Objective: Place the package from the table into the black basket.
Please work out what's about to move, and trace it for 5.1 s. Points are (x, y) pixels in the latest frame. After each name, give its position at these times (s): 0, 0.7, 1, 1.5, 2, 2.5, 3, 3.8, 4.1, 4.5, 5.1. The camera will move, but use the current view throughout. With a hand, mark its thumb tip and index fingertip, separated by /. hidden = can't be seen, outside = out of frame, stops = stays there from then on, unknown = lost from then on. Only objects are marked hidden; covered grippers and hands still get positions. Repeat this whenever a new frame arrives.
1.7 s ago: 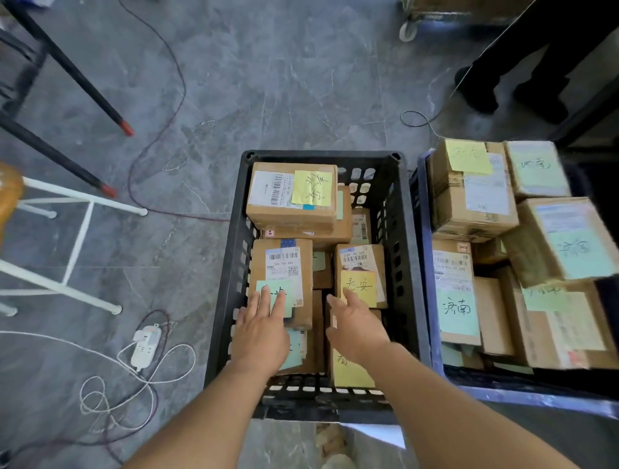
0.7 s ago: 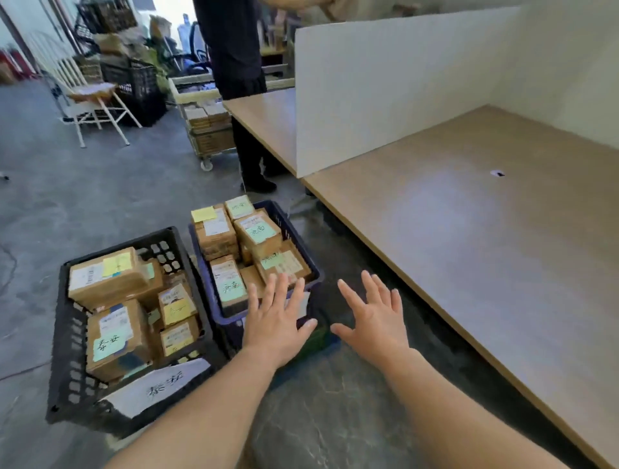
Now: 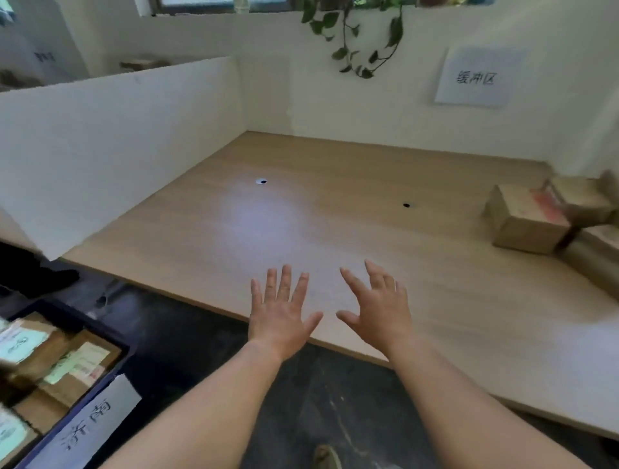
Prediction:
narrow cardboard box with black calligraphy: (595, 257) (595, 257) (595, 257) (595, 257) (595, 257) (603, 267) (566, 268) (412, 282) (339, 314) (240, 389) (36, 416)
left hand: (321, 308)/(303, 267) (466, 265)/(457, 231) (514, 265)/(505, 234) (616, 264)/(595, 235) outside/(610, 234) outside/(584, 246) (583, 267)/(568, 259) (413, 269)/(385, 266) (341, 318)/(298, 285) (228, 416)/(201, 381) (43, 460)/outside
right hand: (337, 306)/(343, 262) (481, 269)/(495, 233) (536, 270)/(555, 241) outside outside outside (599, 270)/(586, 240) (436, 265)/(427, 263) (363, 308)/(337, 265) (255, 380)/(227, 345) (76, 419)/(35, 388)

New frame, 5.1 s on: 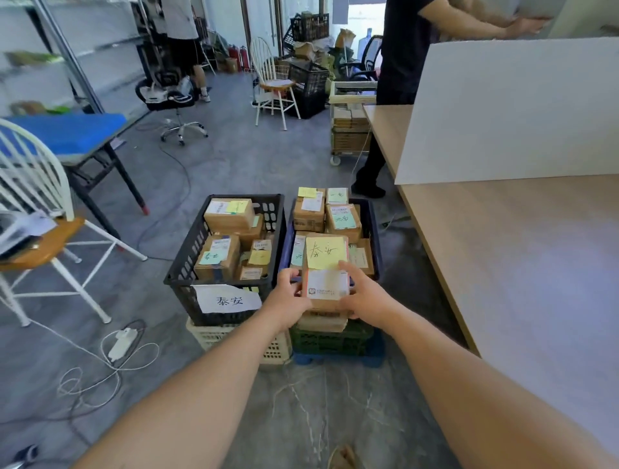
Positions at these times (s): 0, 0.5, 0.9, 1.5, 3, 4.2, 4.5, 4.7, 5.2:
narrow cardboard box with black calligraphy: (326, 276) (301, 240) (284, 223) (253, 222) (266, 216) stops
left hand: (312, 304)/(298, 271) (291, 265)/(283, 227) (269, 241)/(267, 209) (236, 233)/(239, 210) (254, 208)/(250, 193) (260, 245)/(272, 217) (314, 308)/(334, 268) (376, 392)/(404, 339) outside
right hand: (336, 302)/(338, 262) (314, 261)/(309, 228) (291, 241)/(289, 212) (253, 230)/(255, 214) (263, 210)/(270, 199) (262, 250)/(292, 233) (311, 322)/(358, 293) (383, 408)/(452, 388) outside

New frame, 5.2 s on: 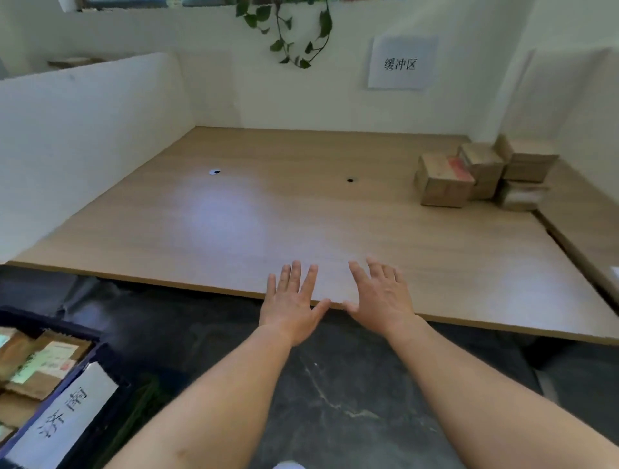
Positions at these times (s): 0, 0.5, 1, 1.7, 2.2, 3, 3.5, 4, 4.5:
cardboard box with red stripe and pink note: (444, 180) (444, 180) (444, 180) (442, 177) (439, 196) (366, 199) (275, 218) (157, 317) outside
left hand: (327, 296)/(311, 259) (405, 238)/(397, 213) (421, 201)/(414, 183) (440, 176)/(426, 163) (433, 191)/(427, 186) (356, 153)/(350, 182) (258, 211)/(232, 217) (128, 336)/(90, 320) outside
right hand: (340, 297)/(351, 252) (418, 241)/(435, 215) (434, 209)/(449, 190) (455, 176)/(469, 176) (452, 185)/(451, 188) (376, 162)/(372, 183) (293, 196)/(293, 199) (169, 298)/(156, 275) (43, 405)/(4, 394)

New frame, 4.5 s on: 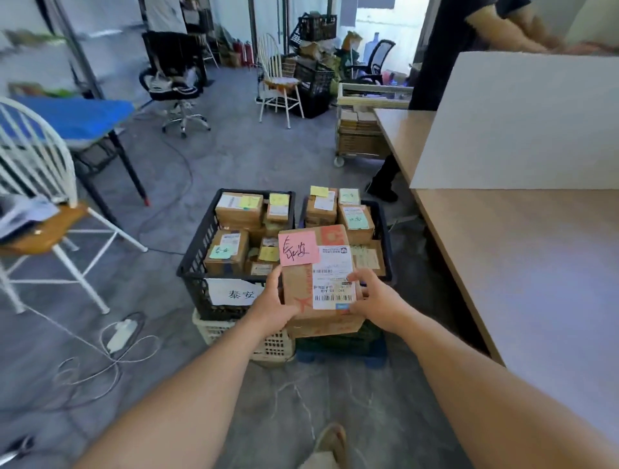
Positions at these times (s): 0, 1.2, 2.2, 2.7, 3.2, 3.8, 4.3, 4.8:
cardboard box with red stripe and pink note: (320, 278) (255, 228) (265, 242) (262, 240) (262, 240) (262, 240) (262, 240) hidden
left hand: (306, 308)/(287, 265) (249, 241)/(234, 211) (249, 253)/(249, 233) (251, 243)/(251, 222) (271, 221)/(275, 201) (338, 245)/(350, 216) (430, 395)/(456, 338) outside
right hand: (348, 308)/(346, 279) (276, 245)/(270, 221) (273, 253)/(275, 238) (277, 240)/(282, 228) (285, 227)/(303, 212) (340, 264)/(382, 245) (446, 429)/(534, 430) outside

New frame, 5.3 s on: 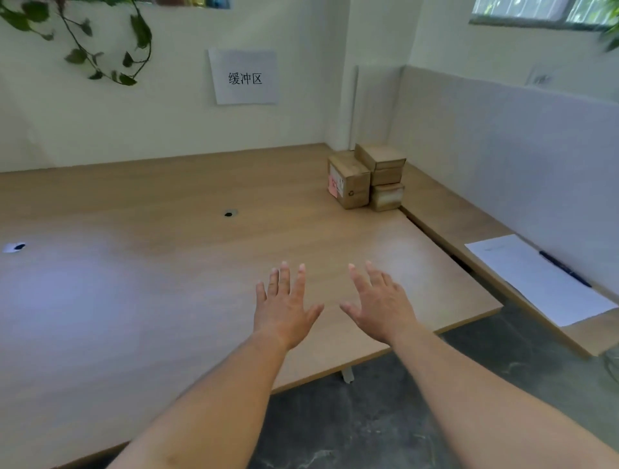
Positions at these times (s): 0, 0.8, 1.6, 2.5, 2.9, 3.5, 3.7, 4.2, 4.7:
plain cardboard box with 0325 label: (380, 162) (380, 162) (380, 162) (373, 162) (329, 215) (215, 314) (168, 346) (99, 428) outside
left hand: (320, 298)/(299, 261) (355, 219)/(340, 198) (382, 155)/(365, 150) (375, 162)/(362, 159) (313, 173)/(294, 204) (173, 317)/(174, 317) (132, 362)/(114, 367) outside outside
right hand: (340, 299)/(352, 260) (368, 225)/(376, 205) (395, 153)/(401, 148) (388, 171)/(390, 155) (338, 180)/(337, 187) (212, 268)/(229, 280) (187, 313)/(172, 295) (108, 386)/(68, 371) outside

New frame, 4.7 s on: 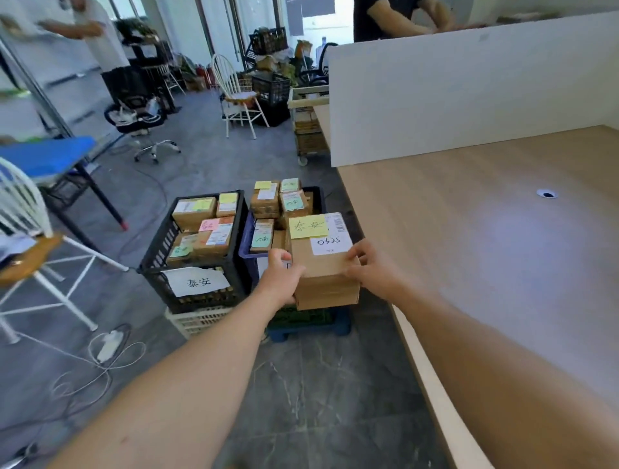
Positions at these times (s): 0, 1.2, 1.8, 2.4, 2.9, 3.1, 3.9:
plain cardboard box with 0325 label: (322, 259) (141, 218) (147, 190) (154, 215) (160, 214) (166, 218) (143, 201)
left hand: (301, 266)/(292, 257) (134, 246)/(124, 216) (141, 210)/(133, 190) (145, 236)/(146, 222) (155, 234)/(158, 221) (159, 233)/(163, 225) (170, 204)/(177, 189)
right hand: (345, 269)/(346, 256) (170, 234)/(160, 215) (170, 200)/(164, 192) (164, 230)/(169, 221) (169, 229)/(178, 222) (176, 235)/(184, 229) (178, 210)/(192, 198)

